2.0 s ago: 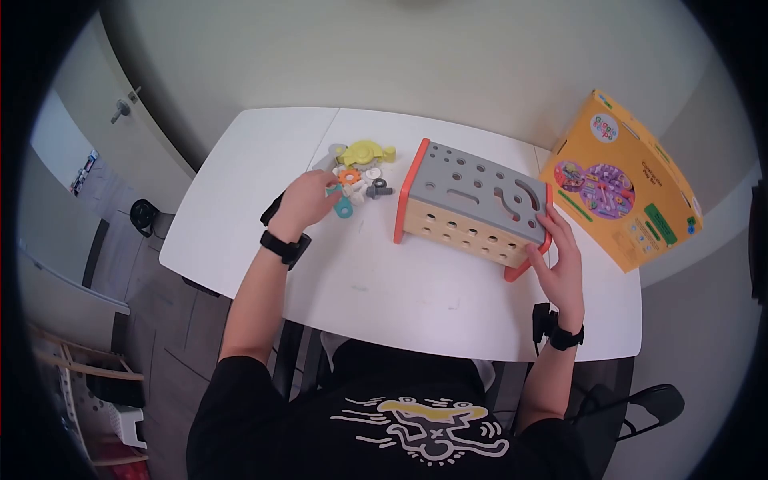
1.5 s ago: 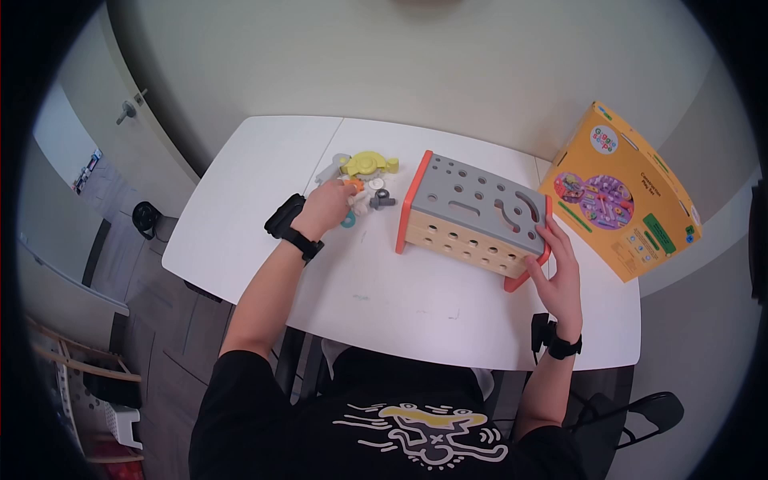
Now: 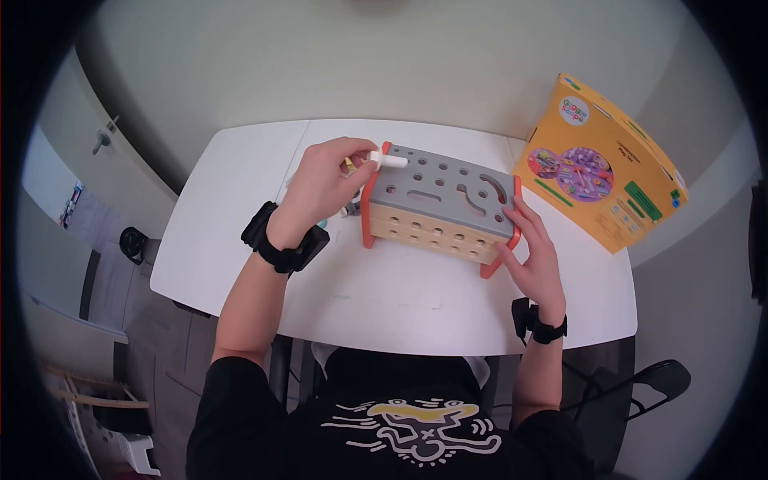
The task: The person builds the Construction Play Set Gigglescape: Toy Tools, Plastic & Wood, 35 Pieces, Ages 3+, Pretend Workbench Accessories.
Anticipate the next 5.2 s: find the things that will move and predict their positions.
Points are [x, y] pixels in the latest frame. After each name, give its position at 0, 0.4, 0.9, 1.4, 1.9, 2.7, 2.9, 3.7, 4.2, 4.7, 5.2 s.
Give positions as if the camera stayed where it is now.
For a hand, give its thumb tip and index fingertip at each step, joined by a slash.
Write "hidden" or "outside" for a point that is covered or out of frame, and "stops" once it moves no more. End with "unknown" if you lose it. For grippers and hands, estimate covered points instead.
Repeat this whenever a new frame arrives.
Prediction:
white toy bolt: [388, 160] [485, 192] [505, 207] [508, 209] [510, 212] hidden hidden hidden hidden hidden hidden
left hand: [372, 163]/[370, 150] [486, 190]/[482, 179] [505, 201]/[500, 200] [515, 212]/[507, 212] [502, 208]/[507, 209] [504, 203]/[510, 208] [510, 204]/[510, 198] [502, 209]/[497, 200] [513, 203]/[514, 200] [501, 212]/[504, 212] [501, 209]/[494, 203]

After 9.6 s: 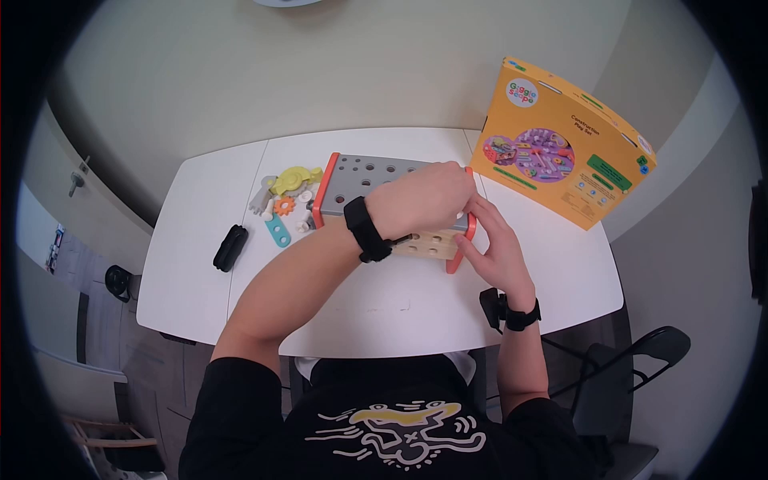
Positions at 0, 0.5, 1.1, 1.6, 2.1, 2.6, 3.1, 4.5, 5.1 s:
gray toy bolt: [311, 222] [311, 222] [311, 222] [311, 222] [311, 222] [311, 222] [315, 218] [412, 247] [422, 235]
left hand: [444, 208]/[455, 207] [447, 207]/[444, 200] [457, 204]/[470, 198] [447, 213]/[461, 206] [440, 212]/[460, 206] [319, 167]/[317, 166] [309, 229]/[313, 218] [382, 247]/[383, 232] [351, 228]/[349, 206]
right hand: [461, 238]/[464, 201] [460, 238]/[464, 200] [460, 239]/[464, 200] [461, 239]/[464, 201] [462, 237]/[463, 198] [469, 228]/[471, 190] [466, 229]/[473, 189] [425, 266]/[426, 248] [438, 249]/[459, 228]

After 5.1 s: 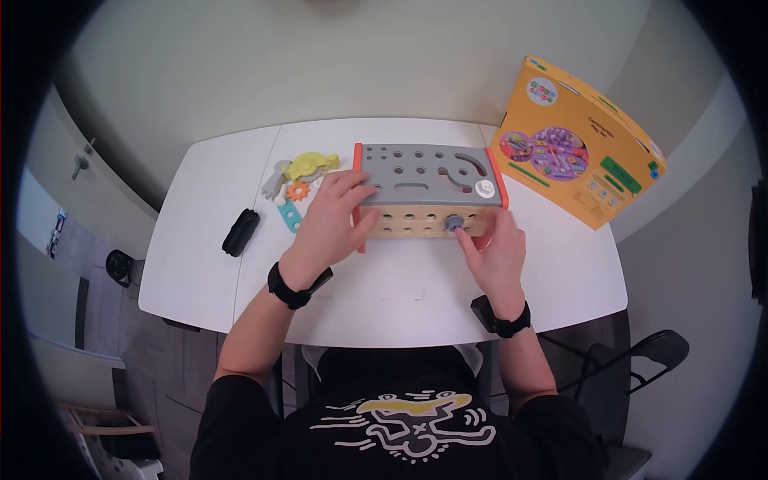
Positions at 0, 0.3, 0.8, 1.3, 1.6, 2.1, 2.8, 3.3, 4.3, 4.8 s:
wooden toy toolbox with orange ends: [430, 192] [439, 196] [441, 195] [459, 209] [456, 223] [445, 231] [432, 238] stops
gray toy bolt: [454, 222] [469, 217] [421, 215] stops
gray toy nut: [328, 191] [328, 191] [328, 191] [328, 191] [328, 191] [328, 191] [336, 187] [340, 184] [413, 159] [485, 173]
left hand: [374, 214]/[373, 192] [385, 235]/[392, 204] [377, 235]/[399, 205] [400, 217]/[396, 187] [396, 241]/[390, 222] [379, 259]/[376, 251] [333, 192]/[325, 192] [337, 189]/[336, 181] [419, 185]/[404, 164] [406, 196]/[391, 196]
right hand: [458, 239]/[479, 220] [477, 222]/[523, 191] [487, 231]/[494, 216] [531, 176]/[531, 169] [518, 153]/[520, 145] [472, 144]/[477, 141] [432, 149]/[434, 147] [439, 159]/[439, 143] [420, 167]/[420, 154] [485, 179]/[490, 173]

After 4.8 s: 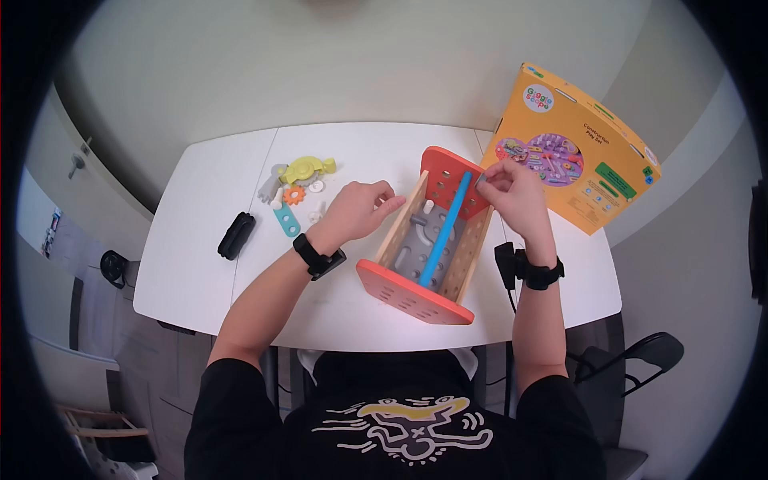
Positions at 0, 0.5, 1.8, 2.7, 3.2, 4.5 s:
gray toy nut: [482, 179] hidden [421, 220] stops
left hand: [402, 201]/[388, 201] [404, 201]/[400, 208] [396, 215]/[402, 213] [397, 218]/[403, 212] [397, 218]/[405, 212] [399, 211]/[405, 204]
right hand: [481, 184]/[487, 179] [446, 212]/[447, 208] [426, 224]/[429, 221] [424, 224]/[427, 225] [423, 219]/[428, 221] [422, 213]/[424, 220]

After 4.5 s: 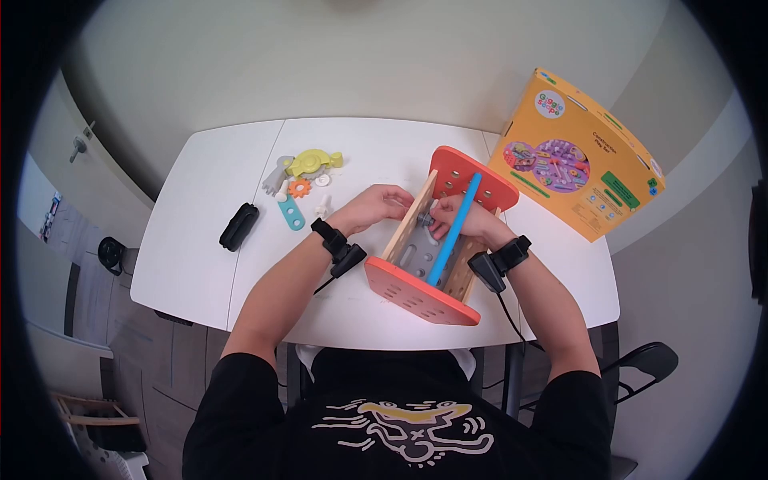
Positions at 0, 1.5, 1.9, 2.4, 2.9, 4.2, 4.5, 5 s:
wooden toy toolbox with orange ends: [438, 240] [438, 240] [438, 240] [438, 241] [437, 240] [429, 229] [422, 228] [420, 228]
gray toy bolt: [421, 217] [422, 218] hidden hidden hidden [436, 205] stops
gray toy nut: [426, 220] [423, 219] [422, 219] [421, 218] [422, 217] [444, 202] stops
left hand: [406, 209]/[412, 202] [408, 206]/[409, 205] [403, 213]/[412, 208] [404, 202]/[408, 200] [404, 215]/[411, 206] [351, 234]/[358, 212] [333, 209]/[331, 198] [339, 225]/[347, 235]
right hand: [429, 212]/[430, 219] [424, 212]/[428, 218] [422, 216]/[426, 221] [421, 223]/[426, 229] [419, 217]/[424, 225] [508, 201]/[509, 189] [510, 208]/[493, 211] [489, 208]/[471, 208]

